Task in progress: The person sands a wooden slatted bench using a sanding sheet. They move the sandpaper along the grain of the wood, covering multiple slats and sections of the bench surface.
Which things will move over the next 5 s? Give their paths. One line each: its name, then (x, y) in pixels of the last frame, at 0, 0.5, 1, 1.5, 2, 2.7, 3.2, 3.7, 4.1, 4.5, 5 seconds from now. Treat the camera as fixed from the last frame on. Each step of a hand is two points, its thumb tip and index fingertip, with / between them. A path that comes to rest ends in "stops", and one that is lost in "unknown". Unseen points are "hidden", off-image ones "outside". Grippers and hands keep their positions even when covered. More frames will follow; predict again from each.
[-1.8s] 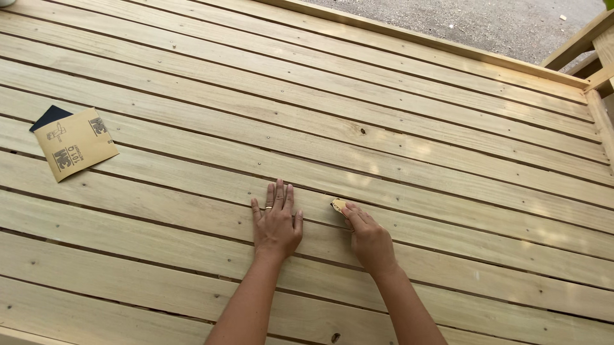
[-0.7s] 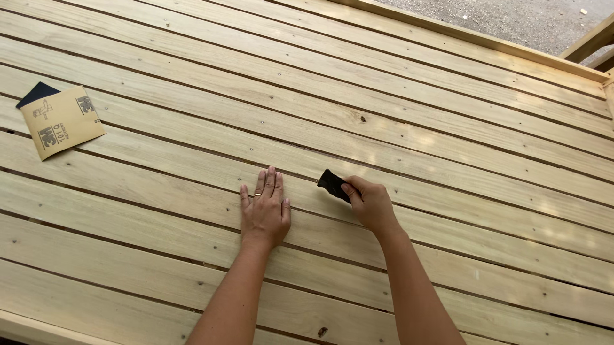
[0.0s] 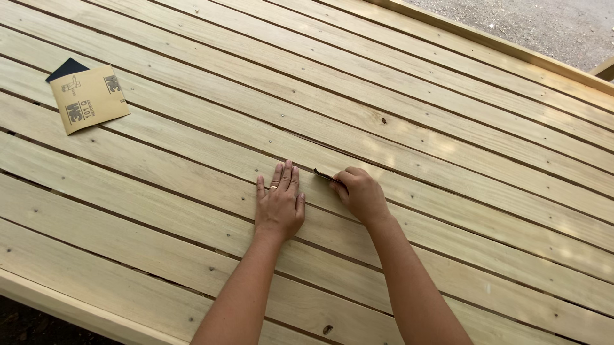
small worn folded sandpaper: (327, 177) (325, 183) (327, 180) (320, 180) (313, 179) (320, 177) (312, 180) (323, 178) (315, 178) (371, 199) (271, 173)
left hand: (300, 193)/(293, 167) (302, 194)/(293, 167) (298, 193)/(291, 166) (298, 194)/(291, 167) (299, 194)/(291, 167) (297, 194)/(290, 167) (296, 194)/(288, 167) (293, 194)/(286, 167) (255, 183)/(241, 159) (247, 186)/(230, 159) (249, 181)/(236, 157)
right hand: (334, 183)/(336, 181) (338, 190)/(334, 180) (331, 188)/(330, 182) (334, 191)/(331, 181) (332, 189)/(328, 181) (328, 185)/(328, 181) (326, 194)/(321, 179) (330, 183)/(331, 184) (326, 186)/(326, 183) (380, 210)/(380, 198) (267, 200)/(273, 175)

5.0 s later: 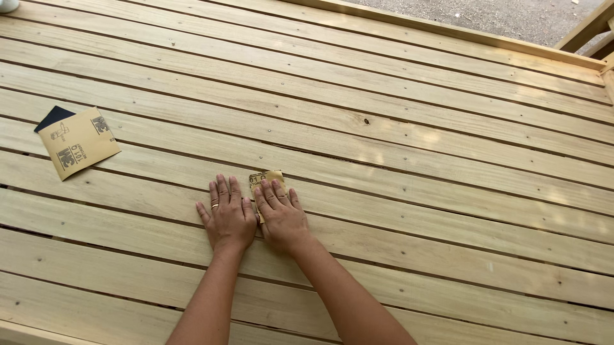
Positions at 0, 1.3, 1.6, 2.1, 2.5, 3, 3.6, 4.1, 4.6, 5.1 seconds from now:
small worn folded sandpaper: (267, 187) (316, 216) (306, 219) (288, 201) (315, 203) (324, 193) (342, 222) (338, 218) (326, 206) (308, 211)
left hand: (246, 199)/(229, 177) (240, 188)/(227, 168) (213, 222)/(211, 202) (238, 267)/(217, 235) (253, 244)/(227, 219) (262, 234)/(242, 207) (260, 233)/(241, 205) (258, 231)/(240, 204) (262, 231)/(242, 204) (259, 230)/(243, 211)
right hand: (266, 214)/(269, 189) (306, 248)/(310, 221) (301, 249)/(298, 223) (278, 233)/(279, 206) (304, 229)/(306, 204) (314, 219)/(315, 197) (328, 240)/(327, 217) (327, 234)/(325, 212) (311, 230)/(313, 207) (297, 236)/(295, 212)

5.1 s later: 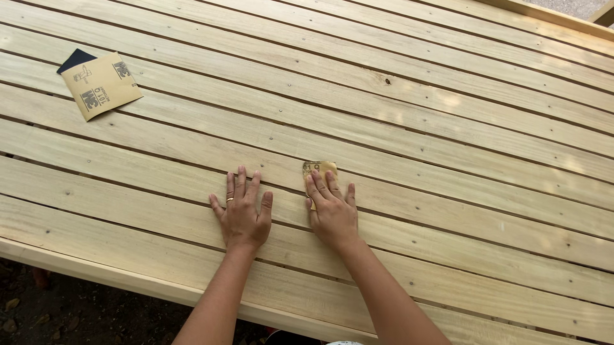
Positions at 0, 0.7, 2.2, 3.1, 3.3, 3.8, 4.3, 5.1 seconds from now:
small worn folded sandpaper: (319, 176) (302, 187) (222, 175) (90, 158) (74, 157) (68, 148) (111, 167) (248, 232)
left hand: (271, 191)/(255, 173) (267, 189)/(260, 173) (195, 196)/(191, 175) (73, 183)/(62, 164) (70, 170)/(60, 152) (61, 139)/(63, 118) (87, 118)/(98, 99) (102, 149)/(115, 125)
right hand: (307, 199)/(306, 177) (301, 216)/(294, 194) (207, 210)/(214, 177) (82, 195)/(81, 163) (66, 193)/(52, 159) (28, 178)/(35, 143) (109, 196)/(118, 175) (218, 230)/(247, 224)

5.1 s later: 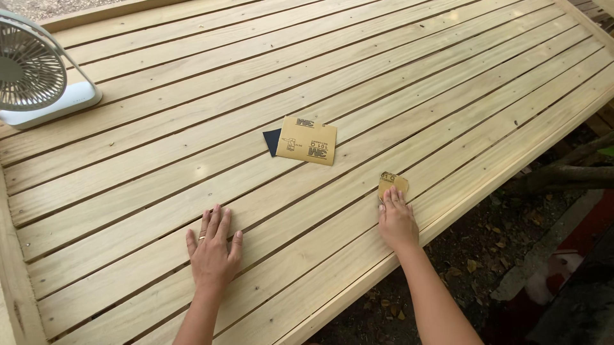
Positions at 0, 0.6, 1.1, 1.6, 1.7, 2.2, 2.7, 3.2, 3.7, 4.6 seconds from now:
small worn folded sandpaper: (392, 188) (287, 249) (368, 196) (337, 147) (326, 140) (240, 146) (198, 161) (243, 175) (222, 192) (189, 218)
large tan 3M sandpaper sheet: (307, 140) (307, 140) (307, 140) (307, 140) (307, 140) (307, 140) (307, 147) (285, 169) (268, 224) (253, 263)
flat black sandpaper piece: (272, 141) (272, 141) (272, 141) (272, 141) (272, 141) (272, 141) (272, 141) (256, 180) (247, 252) (237, 286)
left hand: (240, 233)/(227, 210) (293, 264)/(297, 234) (355, 201)/(345, 204) (328, 156)/(327, 151) (318, 152)/(321, 142) (235, 155)/(234, 139) (200, 173)/(191, 161) (245, 185)/(239, 170) (228, 199)/(235, 205) (191, 225)/(201, 238)
right hand: (374, 205)/(380, 188) (296, 247)/(296, 248) (373, 209)/(400, 189) (393, 188)/(432, 169) (388, 183)/(423, 164) (323, 171)/(339, 147) (284, 170)/(291, 122) (276, 208)/(273, 164) (272, 251)/(270, 189) (268, 260)/(245, 217)

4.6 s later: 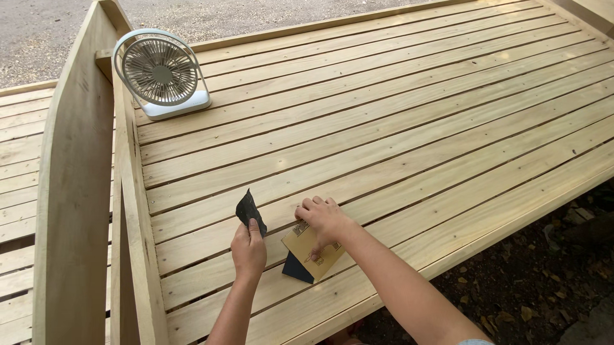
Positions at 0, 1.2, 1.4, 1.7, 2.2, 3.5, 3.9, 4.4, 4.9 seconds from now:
small worn folded sandpaper: (250, 213) (265, 205) (264, 204) (261, 207) (264, 198) (289, 199) (299, 196) (291, 198) (289, 196)
large tan 3M sandpaper sheet: (316, 247) (316, 250) (314, 245) (328, 244) (314, 261) (384, 258) (385, 259) (379, 252) (379, 252)
flat black sandpaper piece: (296, 269) (283, 269) (283, 269) (283, 269) (283, 269) (350, 253) (349, 264) (349, 264) (340, 271)
left hand: (253, 219)/(258, 233) (266, 210)/(272, 224) (265, 210)/(271, 223) (263, 213)/(269, 225) (265, 204)/(271, 217) (288, 205)/(292, 216) (298, 201)/(300, 213) (291, 203)/(295, 215) (289, 201)/(292, 211)
right hand: (315, 262)/(298, 219) (311, 275)/(283, 236) (306, 270)/(286, 235) (307, 270)/(301, 231) (277, 258)/(278, 227) (363, 241)/(353, 233) (378, 241)/(360, 232) (356, 242)/(343, 234) (334, 262)/(333, 253)

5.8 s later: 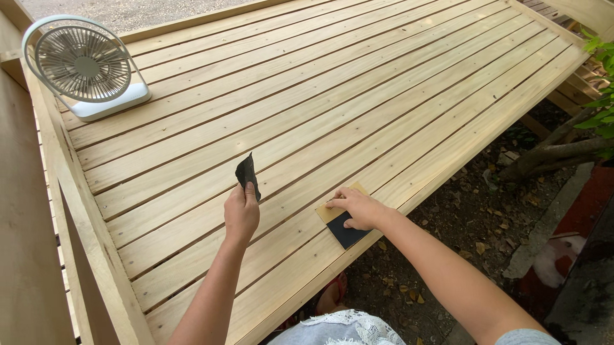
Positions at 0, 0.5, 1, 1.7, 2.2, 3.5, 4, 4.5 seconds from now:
small worn folded sandpaper: (248, 176) (255, 181) (310, 160) (262, 189) (330, 151) (339, 150) (338, 140) (337, 150)
flat black sandpaper piece: (348, 230) (358, 219) (358, 219) (358, 219) (358, 219) hidden hidden hidden
left hand: (249, 182)/(253, 195) (241, 187)/(256, 186) (238, 189)/(224, 172) (243, 201)/(232, 181) (304, 160)/(297, 139) (307, 149)/(308, 133) stops
right hand: (347, 226)/(327, 205) (256, 209)/(254, 184) (293, 171)/(299, 149) (271, 203)/(264, 183) (329, 166)/(328, 148) (327, 156)/(330, 142) stops

